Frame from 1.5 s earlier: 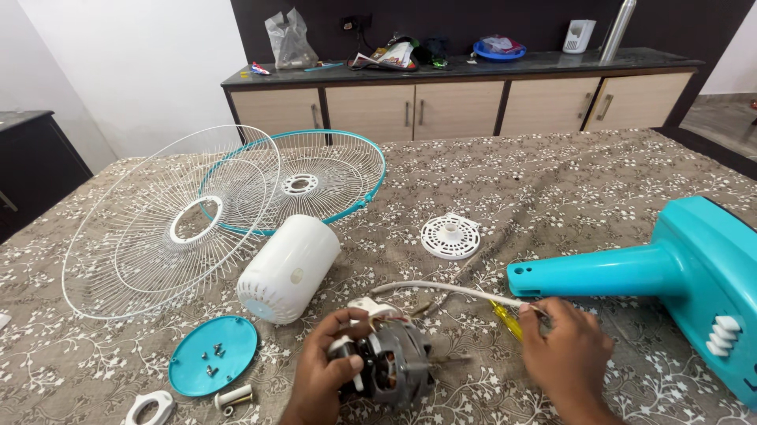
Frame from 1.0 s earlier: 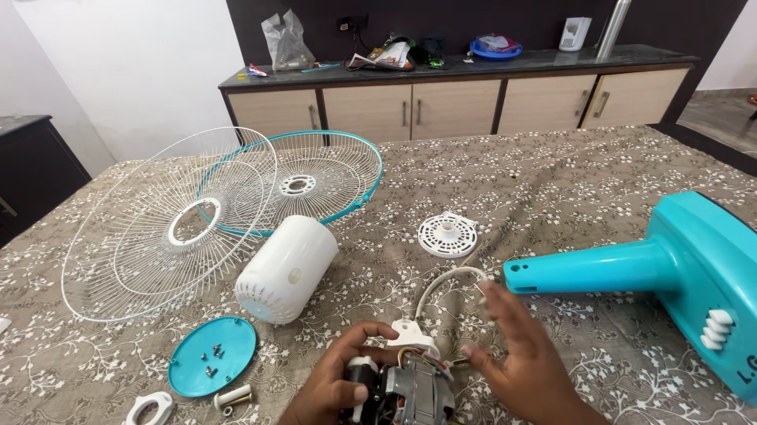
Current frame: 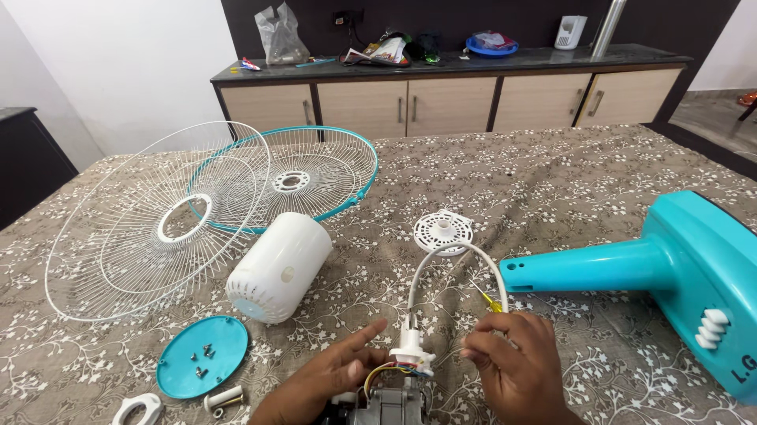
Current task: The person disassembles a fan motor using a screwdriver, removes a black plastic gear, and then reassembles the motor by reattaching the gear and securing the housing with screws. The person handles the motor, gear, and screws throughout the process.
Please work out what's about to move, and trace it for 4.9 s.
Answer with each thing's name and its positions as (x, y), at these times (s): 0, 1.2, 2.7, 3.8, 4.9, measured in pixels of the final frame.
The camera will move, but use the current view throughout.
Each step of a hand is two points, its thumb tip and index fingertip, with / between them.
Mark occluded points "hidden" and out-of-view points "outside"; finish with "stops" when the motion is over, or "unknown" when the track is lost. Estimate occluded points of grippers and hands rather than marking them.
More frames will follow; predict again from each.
grey fan motor with white bracket and cable: (393, 397) (404, 403) (408, 397) (436, 372) (431, 380)
left hand: (359, 360)/(379, 323) (385, 356)/(391, 333) (380, 419)/(384, 369) (423, 374)/(409, 315) (397, 348)/(397, 328)
right hand: (461, 352)/(469, 342) (453, 386)/(446, 376) (466, 424)/(458, 350) (464, 363)/(481, 311) (478, 376)/(477, 314)

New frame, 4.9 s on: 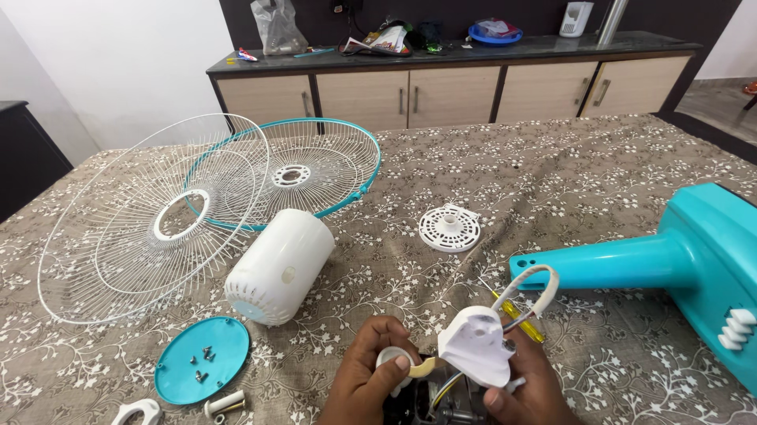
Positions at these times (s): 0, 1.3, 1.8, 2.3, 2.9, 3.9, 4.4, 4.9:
grey fan motor with white bracket and cable: (440, 387) (382, 325) (399, 323) (398, 329) (394, 346) stops
left hand: (404, 356)/(404, 334) (376, 358)/(358, 349) (419, 394)/(412, 383) (426, 420)/(430, 397) (293, 381)/(280, 376) (197, 363)/(197, 358) (205, 364)/(204, 358) (193, 358)/(197, 369)
right hand: (492, 386)/(487, 318) (459, 345)/(466, 334) (482, 360)/(485, 345) (491, 342)/(485, 337) (458, 364)/(467, 339) (468, 336)/(477, 341) stops

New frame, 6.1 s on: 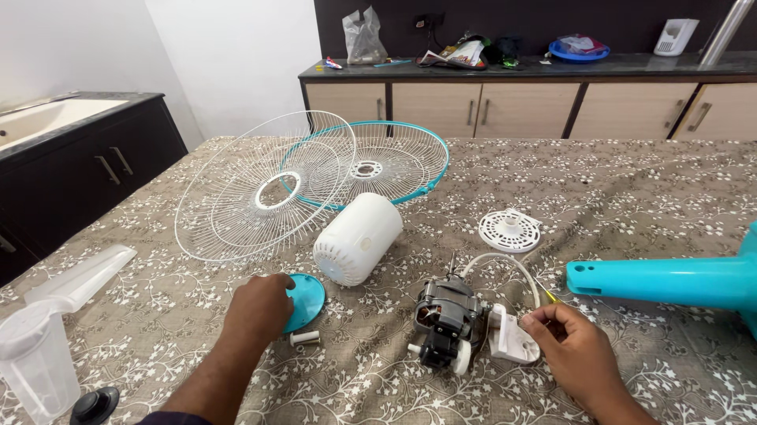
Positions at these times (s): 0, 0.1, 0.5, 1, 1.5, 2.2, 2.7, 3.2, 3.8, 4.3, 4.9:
grey fan motor with white bracket and cable: (450, 319) (450, 319) (450, 319) (450, 319) (450, 319) (450, 319) (450, 319) (451, 317) (435, 297) (436, 302) (438, 303)
left hand: (287, 300)/(290, 286) (286, 300)/(291, 287) (284, 304)/(295, 296) (293, 306)/(295, 300) (294, 303)/(287, 306) (360, 289)/(358, 281) (510, 387)/(495, 369) (491, 381)/(444, 280) (440, 294)/(419, 268) (425, 299)/(415, 276) (427, 301)/(417, 277)
right hand: (524, 320)/(530, 329) (526, 322)/(531, 328) (526, 322)/(531, 327) (525, 320)/(528, 325) (524, 320)/(527, 326) (527, 325)/(530, 325) (521, 383)/(500, 388) (530, 337)/(526, 336) (524, 330)/(527, 337) (495, 347)/(498, 355) (465, 329)/(459, 336)

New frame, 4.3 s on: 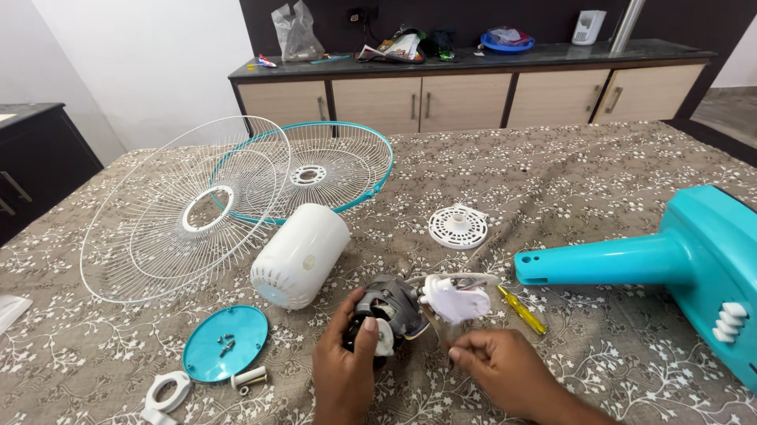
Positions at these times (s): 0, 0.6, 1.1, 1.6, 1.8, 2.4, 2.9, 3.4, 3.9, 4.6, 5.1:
left hand: (372, 319)/(361, 292) (375, 322)/(363, 294) (359, 313)/(346, 295) (371, 324)/(353, 295) (368, 326)/(351, 295) (375, 334)/(355, 301) (374, 332)/(356, 301) (371, 341)/(359, 300) (378, 344)/(356, 299) (387, 336)/(355, 299) (402, 346)/(352, 296)
right hand: (451, 355)/(455, 362) (418, 343)/(413, 352) (420, 338)/(416, 354) (409, 334)/(394, 351) (415, 324)/(406, 346) (407, 318)/(403, 339) (395, 326)/(394, 338) (400, 327)/(391, 347) (396, 325)/(392, 346) (419, 355)/(416, 360) (430, 315)/(446, 333)

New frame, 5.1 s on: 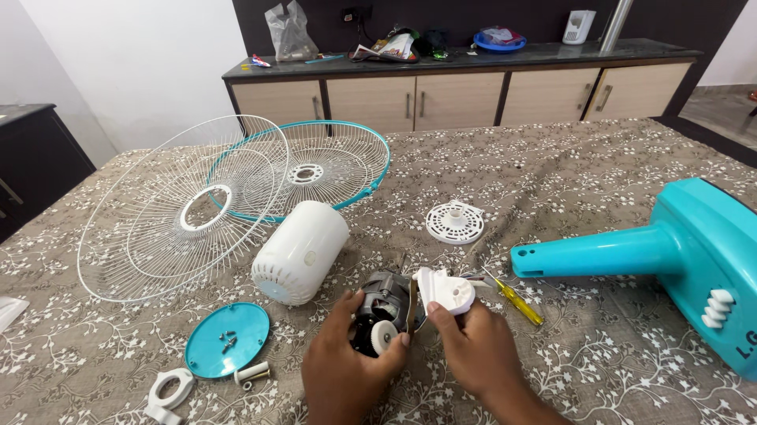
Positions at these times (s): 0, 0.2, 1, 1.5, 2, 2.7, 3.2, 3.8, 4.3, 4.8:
grey fan motor with white bracket and cable: (390, 305) (389, 300) (389, 297) (388, 298) (386, 297) (372, 301) (372, 308) (391, 308) stops
left hand: (405, 337)/(354, 290) (397, 337)/(365, 281) (399, 341)/(389, 328) (391, 332)/(380, 326) (383, 328)/(370, 322) (380, 332)/(352, 297) (383, 341)/(336, 277) (409, 354)/(368, 287) (415, 358)/(378, 286) (399, 356)/(370, 287)
right hand: (431, 307)/(447, 324) (432, 304)/(444, 321) (429, 301)/(438, 313) (435, 303)/(451, 318) (443, 307)/(453, 309) (427, 301)/(423, 326) (403, 331)/(397, 343) (408, 332)/(409, 349) (419, 327)/(414, 343) (444, 313)/(445, 302)

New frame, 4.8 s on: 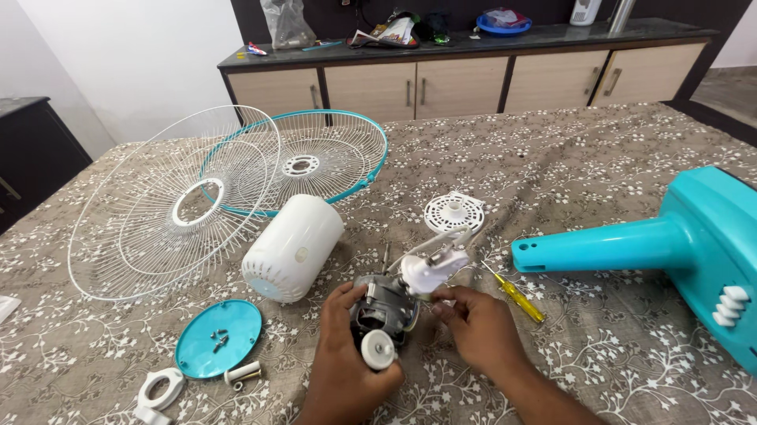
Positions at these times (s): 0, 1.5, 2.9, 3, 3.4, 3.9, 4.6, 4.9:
left hand: (390, 360)/(359, 287) (409, 365)/(395, 307) (381, 356)/(369, 303) (381, 351)/(366, 301) (384, 362)/(370, 290) (406, 362)/(397, 310) (404, 378)/(409, 315) (409, 389)/(409, 314)
right hand: (439, 312)/(440, 301) (412, 321)/(402, 353) (433, 315)/(446, 316) (429, 314)/(442, 314) (434, 308)/(444, 300) (439, 330)/(451, 328) (457, 365)/(493, 364) (472, 369)/(490, 363)

